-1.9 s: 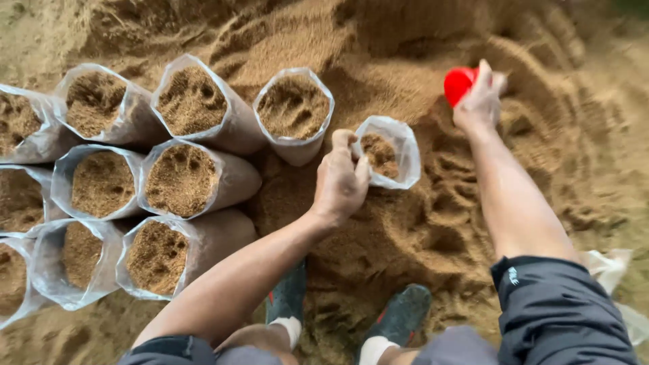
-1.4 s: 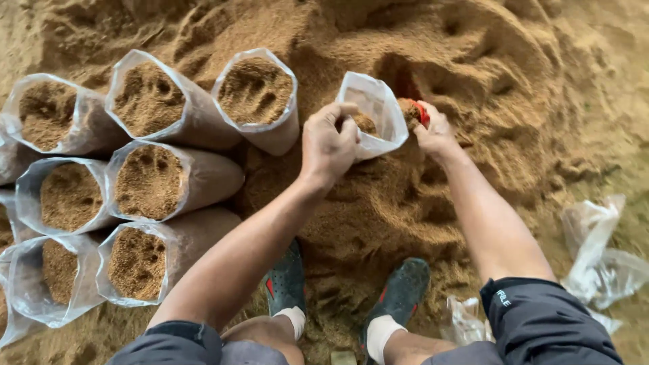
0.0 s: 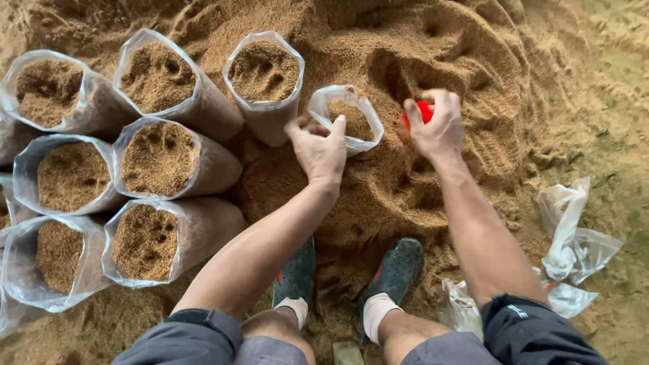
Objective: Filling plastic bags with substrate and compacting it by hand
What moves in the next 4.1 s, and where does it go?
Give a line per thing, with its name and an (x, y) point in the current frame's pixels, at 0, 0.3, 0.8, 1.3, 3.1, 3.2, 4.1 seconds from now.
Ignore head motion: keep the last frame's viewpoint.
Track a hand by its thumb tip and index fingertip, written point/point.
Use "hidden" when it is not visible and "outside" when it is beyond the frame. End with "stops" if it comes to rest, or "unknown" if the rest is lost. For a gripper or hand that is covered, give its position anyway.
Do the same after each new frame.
red plastic funnel scoop: (418, 115) (452, 116) stops
clear plastic bag partly filled with substrate: (346, 120) (361, 114) (367, 113) (362, 119) (377, 128) (378, 132) (367, 122)
left hand: (340, 118)/(307, 116) (341, 122)/(327, 107) (341, 105)/(347, 106) (344, 106)/(348, 105) (349, 117)/(349, 115) (351, 117)/(355, 125) (344, 107)/(348, 98)
right hand: (404, 103)/(421, 95) (397, 98)/(395, 84) (361, 124)/(359, 132) (355, 125)/(347, 131) (374, 142)/(366, 142) (368, 124)/(356, 126) (357, 123)/(355, 128)

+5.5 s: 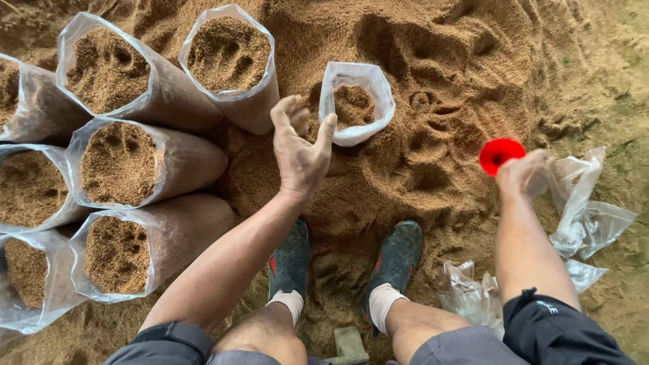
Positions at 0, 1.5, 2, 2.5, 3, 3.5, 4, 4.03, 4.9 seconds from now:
red plastic funnel scoop: (501, 157) (476, 77) (379, 69) (417, 123) (458, 155) stops
clear plastic bag partly filled with substrate: (356, 104) (372, 88) (358, 96) (352, 95) (353, 98) (363, 93) (360, 100) stops
left hand: (334, 117)/(299, 97) (347, 87)/(337, 77) (337, 84)/(332, 90) (341, 105)/(323, 88) (325, 108)/(317, 79) (332, 93)/(334, 91) (344, 91)/(346, 84) (346, 91)/(347, 84) (333, 97)/(341, 97)
right hand: (518, 163)/(526, 158) (465, 88)/(472, 71) (383, 79)/(388, 47) (416, 133)/(433, 112) (396, 85)/(401, 101) (359, 136)/(354, 122) (358, 144)/(363, 137) (357, 147)/(364, 138) (360, 148)/(363, 149)

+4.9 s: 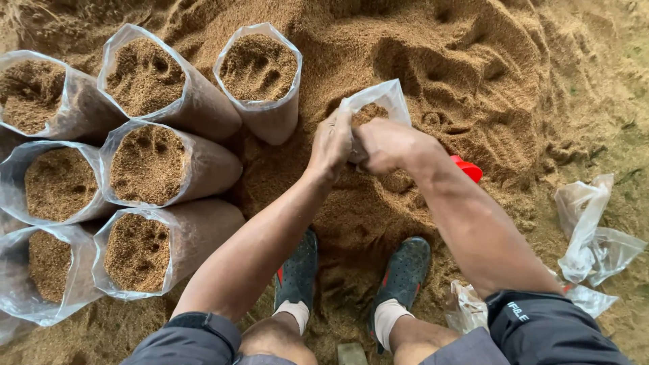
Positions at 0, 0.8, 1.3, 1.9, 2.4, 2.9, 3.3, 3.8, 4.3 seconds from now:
red plastic funnel scoop: (467, 169) (467, 169) (467, 169) (467, 169) (457, 173) (477, 134) (418, 131) (476, 101) (422, 87)
clear plastic bag partly filled with substrate: (373, 119) (374, 120) (379, 121) (377, 119) (384, 116) (377, 115) (382, 113) (389, 112) (381, 112)
left hand: (350, 111)/(356, 112) (357, 100)/(353, 89) (350, 103)/(363, 102) (359, 104)/(358, 93) (383, 131)/(341, 109) (362, 160)/(338, 119) (356, 150)/(340, 115) (360, 141)/(351, 105) (360, 138)/(354, 97)
right hand: (372, 161)/(374, 162) (381, 149)/(381, 156) (384, 150)/(381, 147) (384, 135)/(386, 122) (470, 156)/(470, 147) (499, 127)/(494, 126) (416, 138)/(422, 117) (468, 107)/(467, 104) (409, 102)/(436, 73)

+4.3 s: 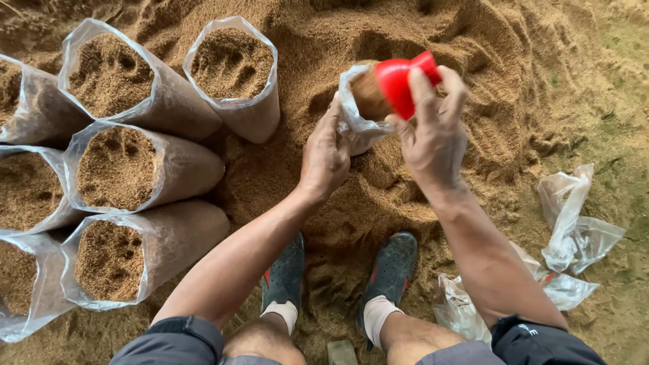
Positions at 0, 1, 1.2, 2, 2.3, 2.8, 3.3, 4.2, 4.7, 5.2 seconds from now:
red plastic funnel scoop: (405, 82) (414, 125) stops
clear plastic bag partly filled with substrate: (365, 108) (365, 117) (372, 110) (372, 106) (369, 110) (363, 107) (356, 112) (354, 117) (355, 121) (356, 125)
left hand: (345, 136)/(337, 93) (338, 104)/(337, 89) (346, 100)/(345, 88) (351, 112)/(331, 96) (340, 107)/(351, 103) (335, 101)/(345, 102) (326, 96)/(342, 110) (330, 94)/(342, 95) (344, 118)/(328, 103) (329, 108)/(334, 99)
right hand: (393, 97)/(419, 67) (391, 112)/(391, 89) (363, 155)/(368, 140) (379, 129)/(379, 127) (364, 144)/(362, 145) (353, 150)/(349, 121) (349, 168)/(351, 150) (355, 147)/(354, 147) (368, 151)/(370, 155) (365, 145)/(366, 145)

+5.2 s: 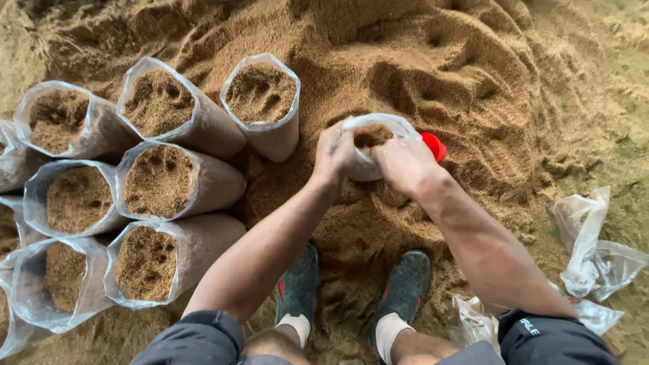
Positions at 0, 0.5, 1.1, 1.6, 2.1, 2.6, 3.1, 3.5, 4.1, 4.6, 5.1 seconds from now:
red plastic funnel scoop: (432, 147) (432, 147) (432, 147) (432, 147) (432, 147) (432, 147) (432, 147) (432, 147) (426, 152) (405, 173) (424, 160)
clear plastic bag partly filled with substrate: (375, 145) (380, 145) (383, 140) (381, 139) (374, 140) (374, 135) (370, 134) (370, 131) (373, 131) (377, 127) (379, 126)
left hand: (350, 129)/(355, 122) (350, 134)/(363, 148) (358, 136)/(368, 135) (368, 130)/(349, 113) (347, 121)/(354, 116) (348, 126)/(360, 124) (350, 122)/(352, 116) (352, 116)/(342, 102) (370, 153)/(369, 156) (372, 144)/(374, 147) (377, 138)/(376, 137)
right hand: (383, 164)/(384, 165) (381, 186)/(383, 182) (374, 181)/(376, 153) (383, 174)/(386, 178) (381, 167)/(383, 172) (367, 176)/(371, 160) (370, 175)/(371, 163) (373, 141)/(369, 137) (439, 157)/(441, 134) (402, 181)/(409, 166) (422, 166)/(418, 159)

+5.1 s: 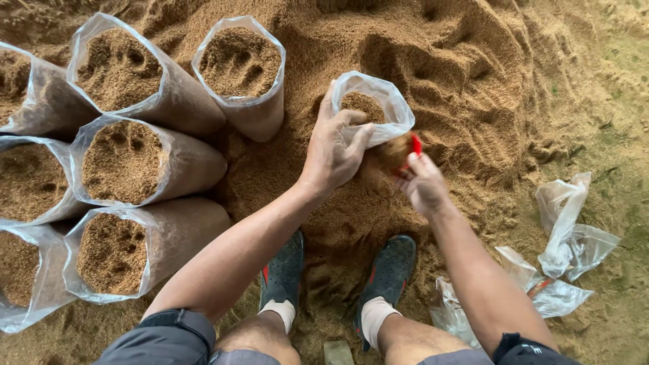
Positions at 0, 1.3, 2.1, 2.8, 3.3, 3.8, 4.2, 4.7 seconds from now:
red plastic funnel scoop: (414, 147) (424, 119) (431, 173) stops
clear plastic bag partly filled with substrate: (370, 109) (363, 108) (362, 107) (354, 108) (353, 110) (352, 112) (352, 116) (358, 112)
left hand: (367, 123)/(366, 122) (337, 130)/(331, 81) (335, 99)/(342, 89) (321, 93)/(341, 96) (319, 99)/(340, 104) (333, 102)/(327, 94) (322, 106)/(335, 107) (340, 97)/(340, 89)
right hand: (410, 152)/(405, 145) (419, 127)/(440, 106) (358, 136)/(361, 116) (371, 141)/(364, 141) (345, 154)/(347, 134) (366, 137)/(364, 140) (354, 158)/(351, 141) (370, 143)/(360, 139)

